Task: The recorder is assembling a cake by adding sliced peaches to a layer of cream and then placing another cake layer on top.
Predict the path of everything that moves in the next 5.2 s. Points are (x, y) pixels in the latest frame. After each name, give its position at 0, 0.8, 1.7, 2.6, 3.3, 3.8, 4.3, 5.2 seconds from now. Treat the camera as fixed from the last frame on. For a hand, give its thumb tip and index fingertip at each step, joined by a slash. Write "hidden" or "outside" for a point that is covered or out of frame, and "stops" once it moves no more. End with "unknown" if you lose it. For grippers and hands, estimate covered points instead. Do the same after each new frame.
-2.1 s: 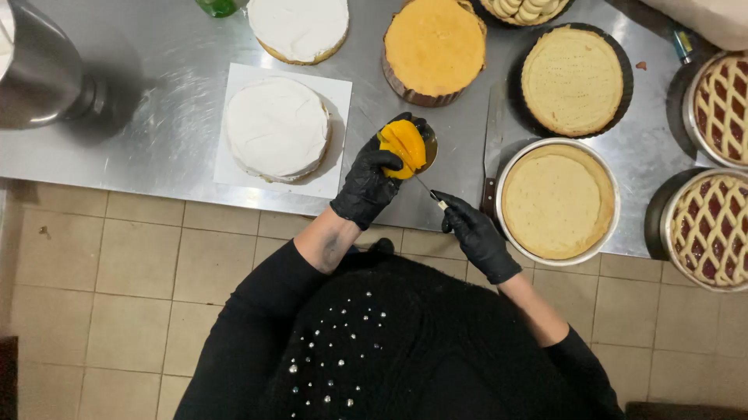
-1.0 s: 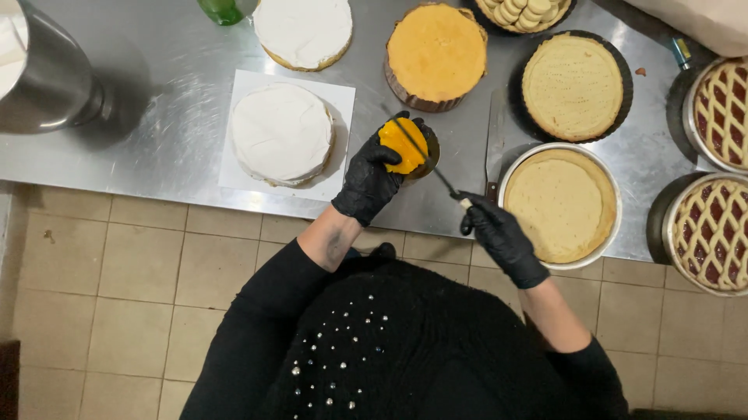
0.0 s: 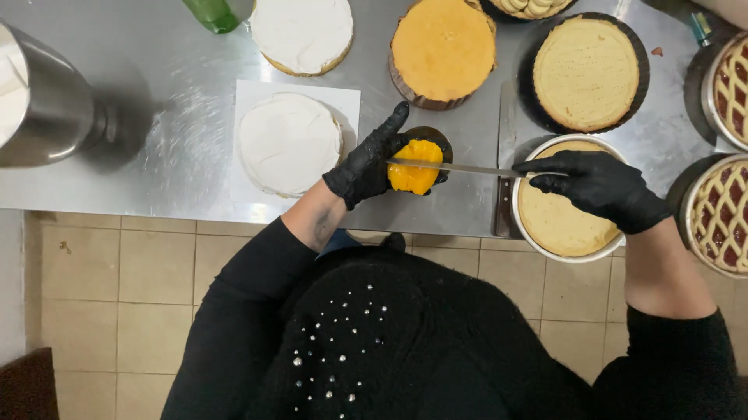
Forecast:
serrated knife with cream handle: (479, 170) (519, 187) (493, 191) (509, 191) (493, 193) (483, 194) (527, 201) (495, 195)
canned peach half: (415, 167) (428, 179) (435, 173) (436, 169) (434, 164) (433, 166) (428, 158) (435, 160)
left hand: (400, 106)/(436, 140) (434, 117)/(454, 158) (441, 121)/(460, 153) (436, 116)/(465, 147) (438, 120)/(462, 139) (436, 119)/(466, 141) (424, 112)/(453, 130) (443, 142)/(458, 132)
right hand: (542, 189)/(527, 173) (568, 209)/(559, 192) (541, 217)/(535, 196) (550, 216)/(544, 201) (555, 219)/(548, 206) (534, 217)/(521, 201) (583, 220)/(573, 216) (543, 215)/(535, 202)

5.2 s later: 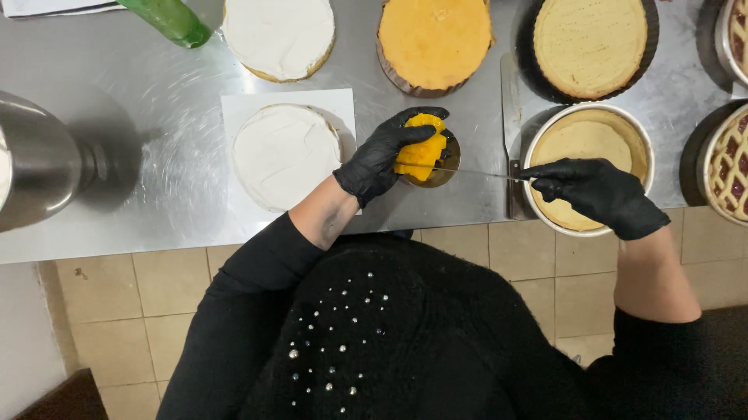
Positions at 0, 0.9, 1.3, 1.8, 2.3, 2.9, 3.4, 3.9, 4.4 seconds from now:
serrated knife with cream handle: (489, 175) (475, 158) (396, 140) (377, 155) (377, 142) (503, 94) (451, 129) stops
canned peach half: (421, 147) (404, 141) (300, 138) (264, 142) (259, 122) (273, 138) (260, 142) (277, 129) (269, 119)
left hand: (426, 128)/(441, 114) (407, 121)/(424, 109) (294, 118)/(317, 99) (253, 124)/(274, 106) (248, 105)/(268, 85) (267, 123)/(277, 101) (240, 127)/(263, 112) (277, 123)/(282, 109) (272, 119)/(276, 108)
right hand: (541, 189)/(532, 176) (534, 170)/(524, 154) (438, 142)/(424, 130) (421, 155)/(403, 144) (421, 149)/(431, 141) (523, 154)/(529, 133) (463, 173)/(482, 138) (271, 155)/(257, 99) (286, 134)/(283, 108)

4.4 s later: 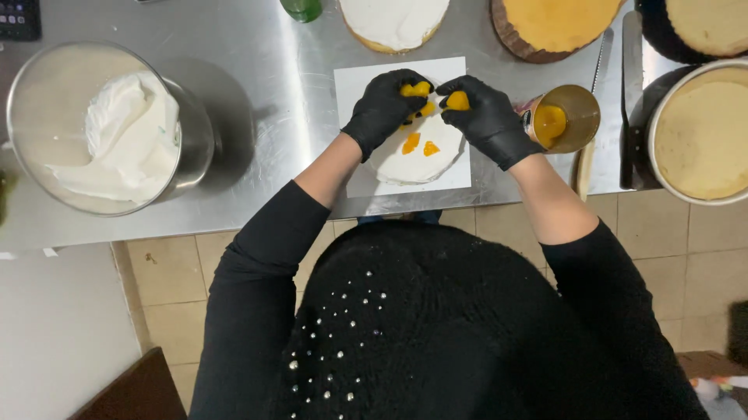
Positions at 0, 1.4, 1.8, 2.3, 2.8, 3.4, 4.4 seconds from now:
canned peach half: (423, 99) (413, 109) (413, 113) stops
left hand: (425, 99)/(425, 88) (390, 96)/(404, 70) (386, 95)/(394, 83) (391, 92)/(389, 87) (377, 127)/(399, 114) (378, 154)/(415, 130) (357, 109)/(370, 81)
right hand: (443, 114)/(444, 87) (441, 99)/(435, 83) (458, 97)/(442, 89) (443, 98)/(446, 86) (453, 108)/(443, 97) (456, 111)/(441, 100) (512, 135)/(500, 124)

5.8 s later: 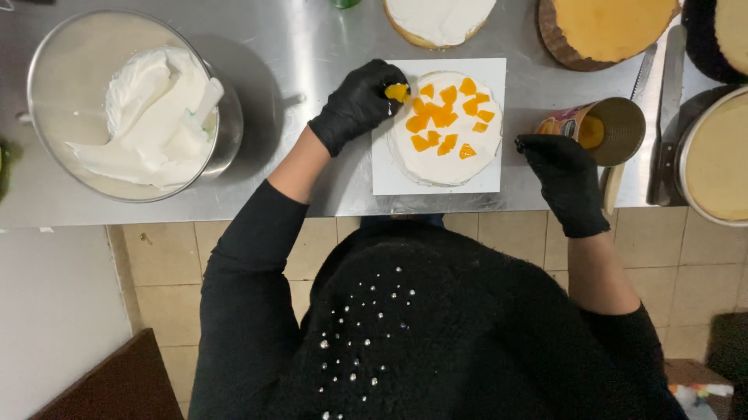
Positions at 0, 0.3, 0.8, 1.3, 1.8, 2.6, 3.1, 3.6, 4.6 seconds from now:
serrated knife with cream handle: (631, 123) (631, 123) (631, 123) (631, 123) (631, 123) (645, 162) (708, 190) (710, 163) (701, 203)
canned peach half: hidden hidden hidden hidden hidden outside outside outside (663, 128)
open can of peaches: (594, 131) (594, 131) (594, 131) (594, 131) (594, 131) (586, 129) (608, 142) (645, 136) (645, 136)
left hand: (399, 105)/(403, 86) (446, 148)/(450, 129) (432, 155)/(438, 142) (418, 168)/(431, 162) (448, 161)/(456, 146) (549, 120)/(564, 116) (591, 179)/(584, 173) (586, 133)/(603, 119) (592, 134)/(620, 115)
right hand: (531, 152)/(525, 141) (449, 162)/(459, 128) (450, 166)/(451, 145) (453, 169)/(447, 157) (533, 149)/(533, 128) (620, 200)/(631, 177) (717, 258)/(704, 222) (694, 209)/(685, 199) (678, 266)/(682, 234)

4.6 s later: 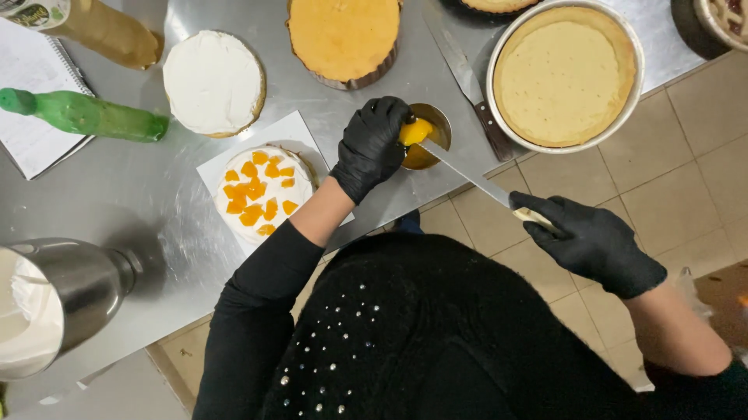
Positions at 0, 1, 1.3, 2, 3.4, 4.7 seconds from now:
serrated knife with cream handle: (482, 183) (456, 126) (460, 137) (489, 162) (481, 173) (442, 163)
canned peach half: (415, 132) (413, 142) (401, 143) (412, 133) (404, 127) (409, 131)
left hand: (403, 139)/(408, 115) (378, 143)/(378, 125) (390, 157)/(386, 133) (407, 152)/(404, 123) (406, 140)/(399, 99) (405, 140)/(415, 111)
right hand: (528, 229)/(515, 197) (504, 138)/(485, 116) (512, 144)/(507, 136) (547, 195)/(537, 170) (546, 228)/(516, 188) (483, 213)/(470, 183)

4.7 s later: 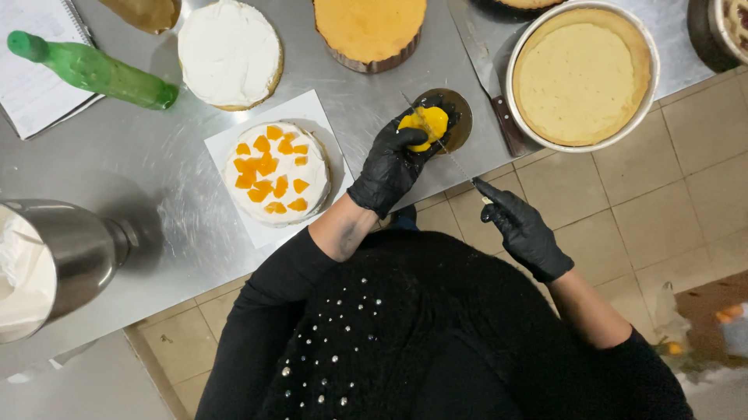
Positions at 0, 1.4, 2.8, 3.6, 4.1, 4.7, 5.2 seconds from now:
serrated knife with cream handle: (453, 161) (447, 169) (349, 200) (355, 192) (340, 208) (349, 207) (352, 208)
canned peach half: (423, 127) (431, 129) (279, 202) (259, 205) (270, 202) stops
left hand: (420, 134)/(430, 107) (410, 136)/(443, 93) (268, 176)/(298, 188) (247, 177)/(277, 197) (258, 171)/(287, 187) (269, 177)/(293, 196) (262, 174)/(289, 184)
right hand: (490, 214)/(479, 182) (482, 211)/(471, 185) (389, 215)/(374, 194) (393, 212)/(380, 192) (385, 222)/(372, 205) stops

